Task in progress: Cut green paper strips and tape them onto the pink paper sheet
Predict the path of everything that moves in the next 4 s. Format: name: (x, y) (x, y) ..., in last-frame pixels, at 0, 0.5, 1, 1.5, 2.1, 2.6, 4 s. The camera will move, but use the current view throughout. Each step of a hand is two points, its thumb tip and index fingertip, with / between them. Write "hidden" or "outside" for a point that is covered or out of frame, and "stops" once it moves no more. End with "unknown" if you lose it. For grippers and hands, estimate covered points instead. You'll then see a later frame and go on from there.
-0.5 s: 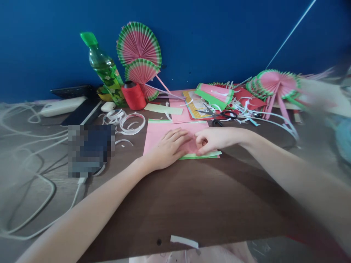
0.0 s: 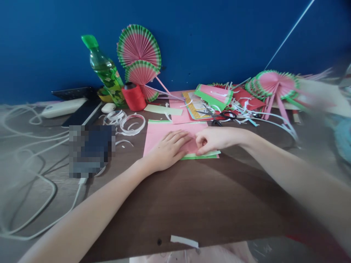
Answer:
pink paper sheet with green edge strips: (179, 139) (179, 139) (179, 139) (179, 139) (179, 139) (179, 139) (181, 166)
left hand: (188, 151)/(192, 138) (187, 152)/(192, 139) (187, 152)/(193, 139) (186, 152)/(192, 139) (187, 152)/(192, 139) (186, 152)/(192, 139) (161, 138)/(164, 133)
right hand: (198, 155)/(206, 153) (197, 156)/(207, 151) (198, 156)/(208, 151) (209, 156)/(219, 151) (211, 151)/(224, 146) (217, 150)/(226, 144) (189, 139)/(185, 134)

